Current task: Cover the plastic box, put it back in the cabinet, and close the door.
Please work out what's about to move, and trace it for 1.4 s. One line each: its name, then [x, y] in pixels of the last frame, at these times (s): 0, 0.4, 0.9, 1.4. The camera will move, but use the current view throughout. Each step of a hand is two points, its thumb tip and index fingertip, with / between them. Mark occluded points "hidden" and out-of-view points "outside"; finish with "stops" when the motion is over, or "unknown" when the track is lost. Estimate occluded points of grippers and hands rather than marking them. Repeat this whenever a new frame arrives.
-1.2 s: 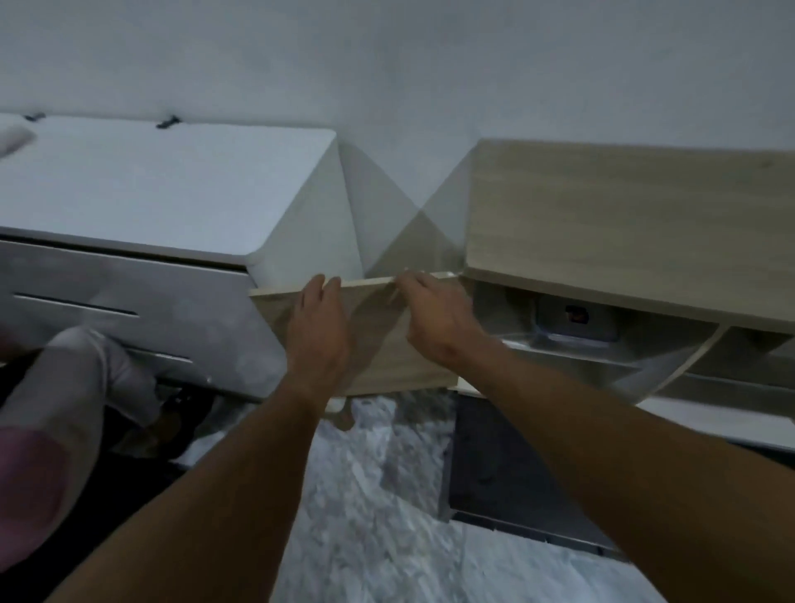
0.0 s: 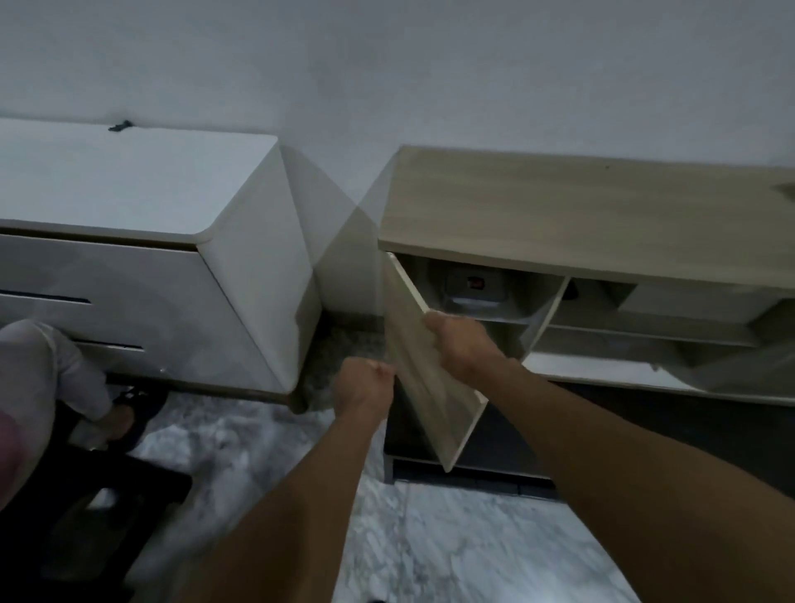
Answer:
light wood cabinet door: [425, 367] [460, 338] [460, 309] [466, 300]
left hand: [385, 371]/[389, 373] [481, 315]/[477, 308] [484, 272]/[491, 269] [493, 259]/[499, 255]
right hand: [441, 339]/[425, 326] [533, 336]/[523, 327] [561, 297]/[550, 296] [550, 277]/[545, 270]

